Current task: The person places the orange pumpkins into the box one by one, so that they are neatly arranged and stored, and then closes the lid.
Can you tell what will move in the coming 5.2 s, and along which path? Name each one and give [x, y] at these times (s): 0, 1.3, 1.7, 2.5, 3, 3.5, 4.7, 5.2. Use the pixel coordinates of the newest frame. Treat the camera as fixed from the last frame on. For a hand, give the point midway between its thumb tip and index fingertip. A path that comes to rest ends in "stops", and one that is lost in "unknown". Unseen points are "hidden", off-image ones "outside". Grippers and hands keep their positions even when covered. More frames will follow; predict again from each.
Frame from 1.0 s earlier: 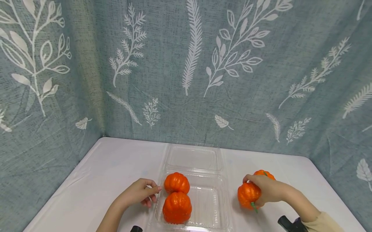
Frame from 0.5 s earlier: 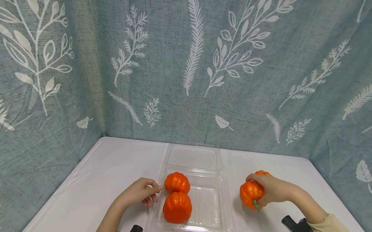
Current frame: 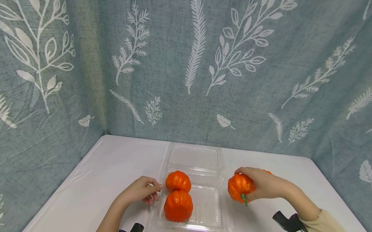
orange pumpkin with green stem: [241, 188] [207, 188] [204, 188] stops
right hand: [230, 185] [198, 184] [196, 184] [196, 182] [196, 181] [199, 180] [212, 195] [219, 193]

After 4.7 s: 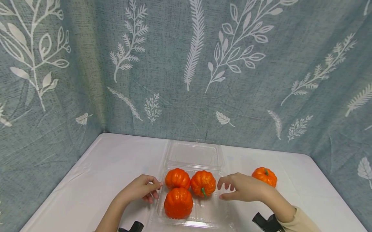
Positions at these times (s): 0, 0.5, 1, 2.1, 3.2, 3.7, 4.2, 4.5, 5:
right hand: [211, 192] [218, 190] [231, 186] [252, 175] [251, 170] stops

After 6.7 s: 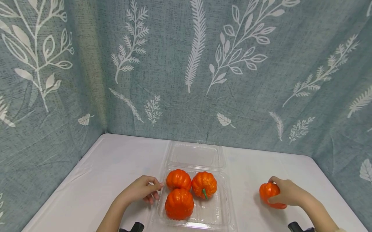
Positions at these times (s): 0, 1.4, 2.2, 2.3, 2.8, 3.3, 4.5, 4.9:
orange pumpkin with green stem: [273, 195] [247, 198] [220, 208] [218, 208] [212, 208] [210, 206] [209, 207] [208, 209]
right hand: [258, 190] [233, 193] [208, 203] [207, 204] [202, 201] [201, 200] [200, 200] [200, 203]

